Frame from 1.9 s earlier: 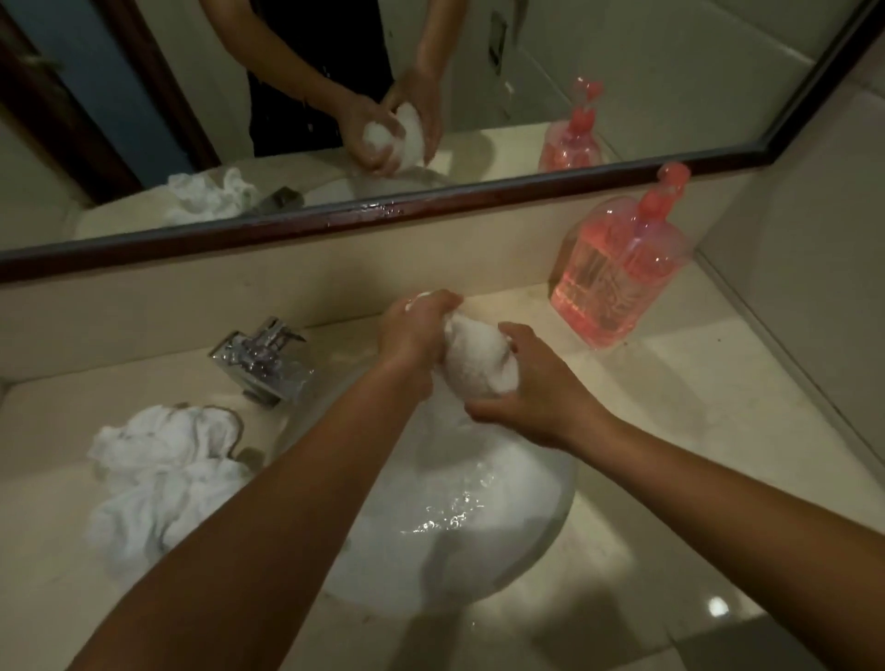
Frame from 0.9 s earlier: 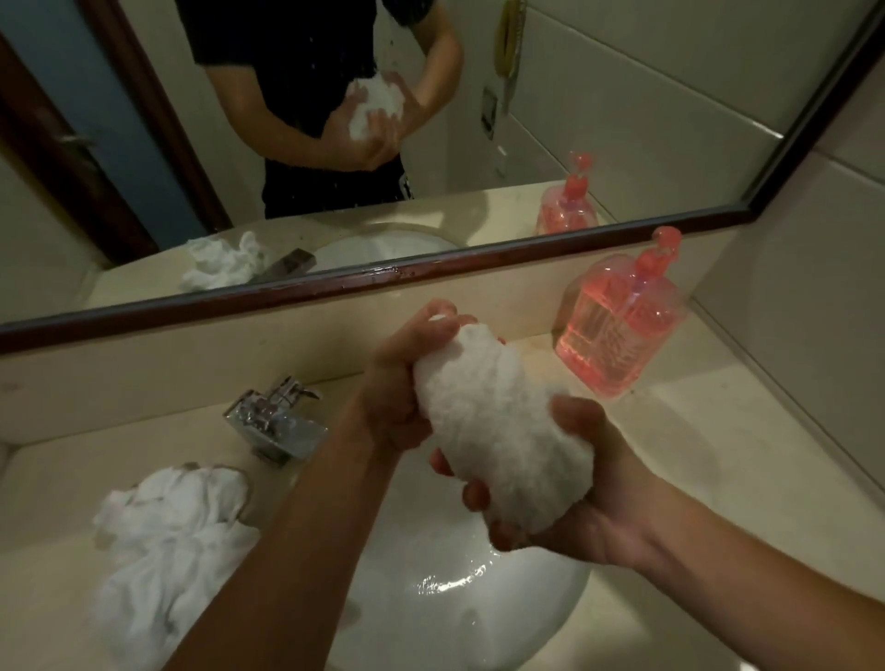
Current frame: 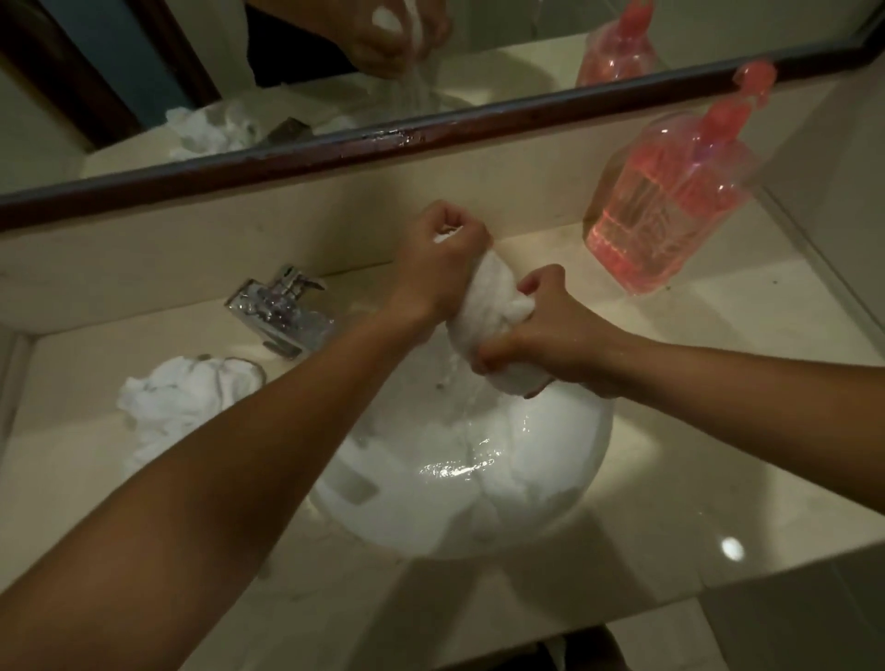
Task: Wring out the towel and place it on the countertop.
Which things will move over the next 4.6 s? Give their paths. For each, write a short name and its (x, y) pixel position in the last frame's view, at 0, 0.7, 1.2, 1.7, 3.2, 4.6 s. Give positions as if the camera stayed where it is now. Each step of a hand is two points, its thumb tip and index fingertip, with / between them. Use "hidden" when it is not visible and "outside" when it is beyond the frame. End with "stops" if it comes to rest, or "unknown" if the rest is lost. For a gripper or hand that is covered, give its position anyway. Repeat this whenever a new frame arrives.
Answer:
white towel: (491, 311) (504, 251) (532, 314) (511, 344) (496, 300) (523, 326)
left hand: (484, 233)/(483, 236) (414, 119)/(438, 121) (466, 138)/(479, 184) (504, 247)/(509, 236) (483, 145)/(491, 131) (511, 249)/(509, 258)
right hand: (470, 364)/(510, 295) (498, 315)/(469, 256) (642, 234)/(449, 306) (484, 426)/(472, 364) (550, 332)/(443, 334) (558, 349)/(542, 325)

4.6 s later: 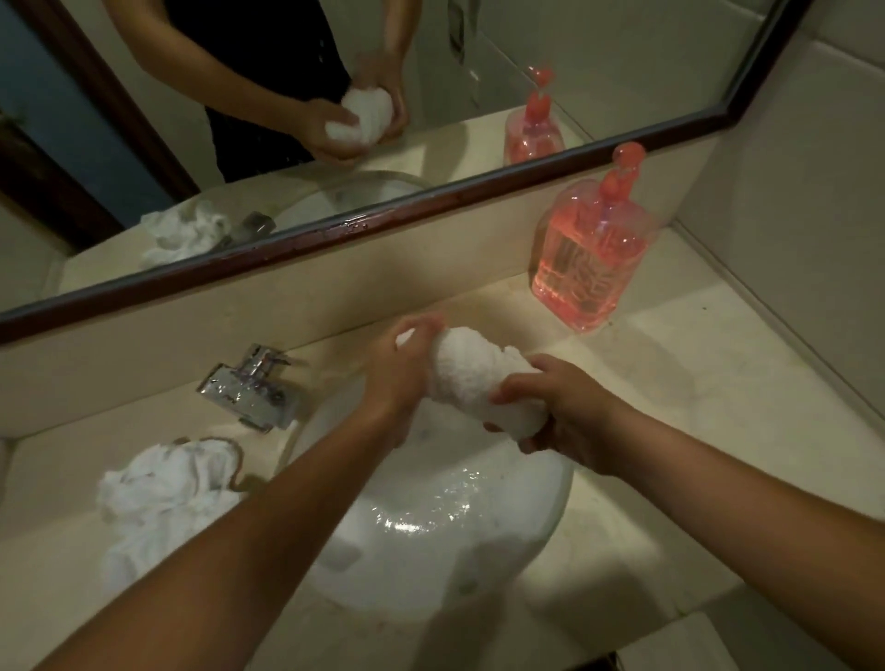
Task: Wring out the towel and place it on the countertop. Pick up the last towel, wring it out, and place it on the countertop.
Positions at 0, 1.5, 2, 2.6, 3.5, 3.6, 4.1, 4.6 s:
white towel: (477, 376) (607, 360) stops
white towel with dark logo: (163, 534) (163, 534) (198, 556) (258, 367) (387, 307) (362, 266) (347, 154) (365, 267)
left hand: (445, 315)/(447, 323) (212, 476)/(230, 491) (146, 558)/(121, 558) (160, 263)/(168, 315) outside/(359, 38) outside outside outside
right hand: (488, 403)/(480, 380) (246, 464)/(251, 459) (196, 531)/(211, 514) (331, 322)/(333, 313) outside outside outside outside

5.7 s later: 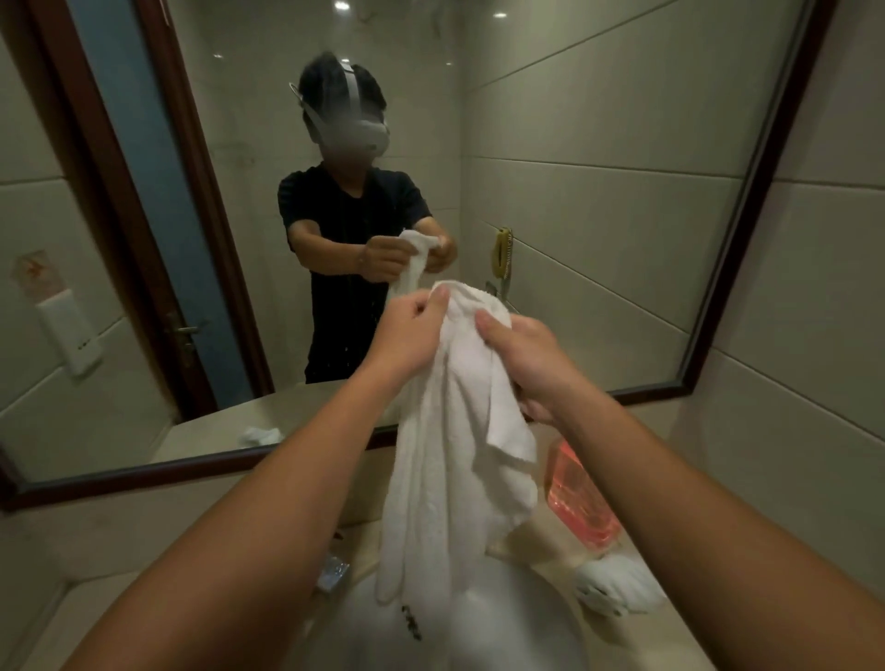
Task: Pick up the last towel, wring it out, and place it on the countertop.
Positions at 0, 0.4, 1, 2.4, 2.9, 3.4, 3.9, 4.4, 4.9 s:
white towel with dark logo: (459, 450) (442, 466) (427, 451) (466, 440) (455, 405) (454, 449) (453, 473) (441, 449) (427, 432)
left hand: (446, 286)/(456, 320) (463, 372)/(428, 359) (436, 267)/(423, 313) (486, 208)/(477, 253) (439, 342)/(472, 381) (395, 292)/(460, 346) (380, 366)/(457, 399) (404, 323)/(443, 373) (398, 303)/(416, 370)
right hand: (476, 315)/(461, 330) (473, 278)/(445, 293) (455, 295)/(460, 314) (460, 270)/(450, 270) (462, 229)/(451, 243) (453, 392)/(423, 422) (449, 366)/(424, 398) (441, 394)/(438, 410) (421, 362)/(438, 387)

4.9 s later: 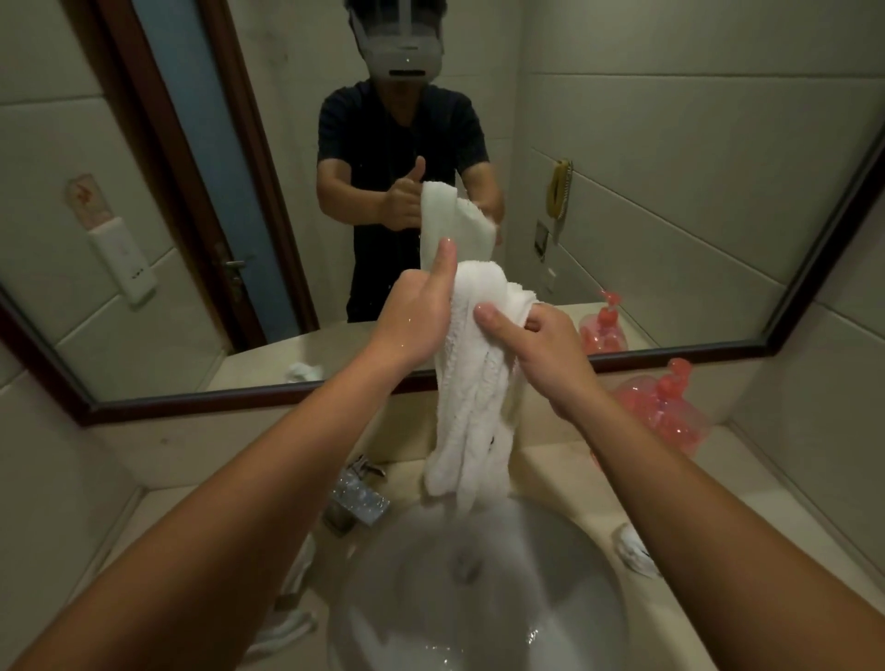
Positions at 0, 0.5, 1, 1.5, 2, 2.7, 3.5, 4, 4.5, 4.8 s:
white towel with dark logo: (476, 380) (472, 366) (484, 373) (516, 402) (521, 401) (448, 426) (494, 422) (488, 445) (486, 503) (491, 495)
left hand: (450, 233)/(466, 313) (430, 234)/(461, 295) (442, 215)/(452, 272) (536, 335)/(526, 321) (535, 315)/(502, 318) (418, 338)/(412, 353) (525, 393)/(490, 375) (476, 378)/(489, 382) (489, 456)/(485, 459) (493, 454)/(488, 461)
right hand: (474, 303)/(490, 333) (473, 306)/(513, 306) (471, 298)/(479, 275) (562, 259)/(475, 333) (558, 404)/(507, 455) (523, 413)/(503, 417) (575, 345)/(514, 352) (512, 413)/(454, 436) (459, 540)/(472, 487) (461, 532)/(480, 489)

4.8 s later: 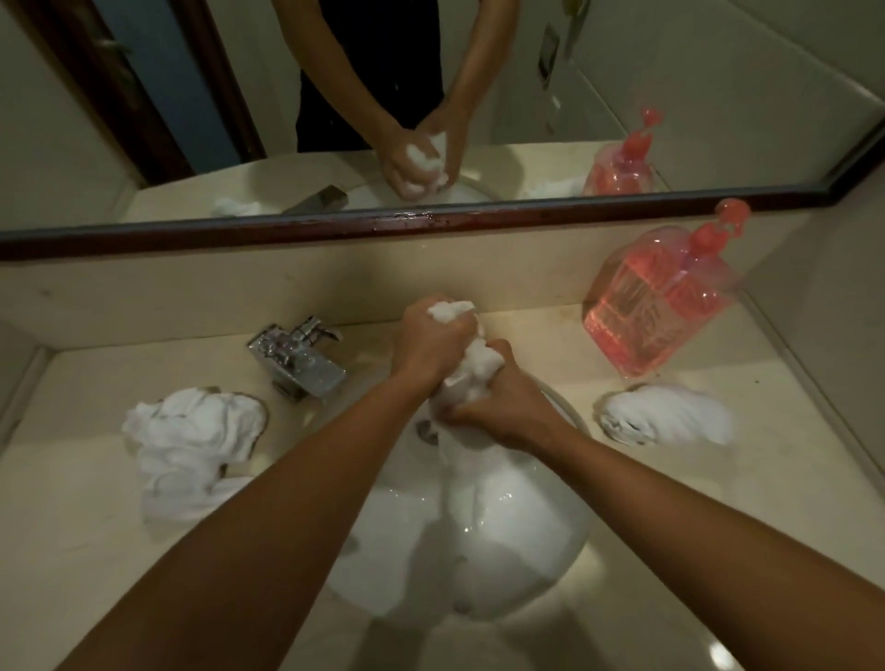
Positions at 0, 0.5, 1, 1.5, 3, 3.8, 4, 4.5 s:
white towel with dark logo: (469, 367) (455, 354) (486, 357) (509, 377) (468, 340) (494, 404) (485, 401) (481, 385)
left hand: (474, 319)/(468, 328) (436, 270)/(461, 307) (468, 283)/(484, 256) (522, 326)/(508, 324) (445, 285)/(459, 304) (510, 327)/(505, 315) (489, 340)/(494, 320) (472, 321)/(469, 318)
right hand: (430, 409)/(455, 359) (458, 414)/(464, 371) (506, 380)/(436, 368) (478, 425)/(487, 406) (493, 405)/(415, 377) (474, 460)/(463, 412) (456, 447)/(466, 406) (462, 444)/(498, 356)

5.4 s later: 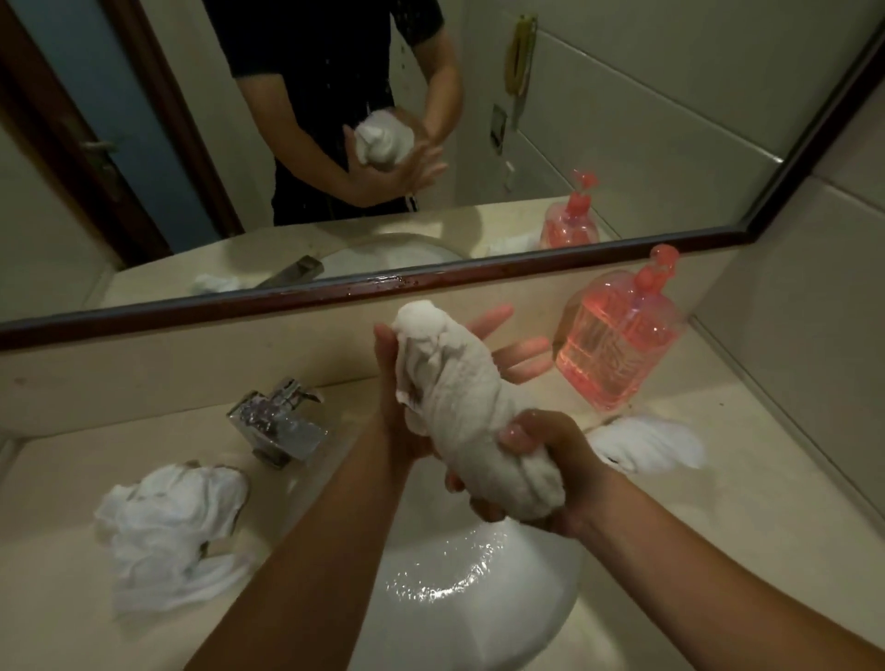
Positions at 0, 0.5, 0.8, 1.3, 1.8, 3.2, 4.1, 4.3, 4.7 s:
white towel with dark logo: (478, 420) (493, 411) (505, 412) (477, 429) (475, 420) (460, 421) (478, 391) (488, 420) (497, 429)

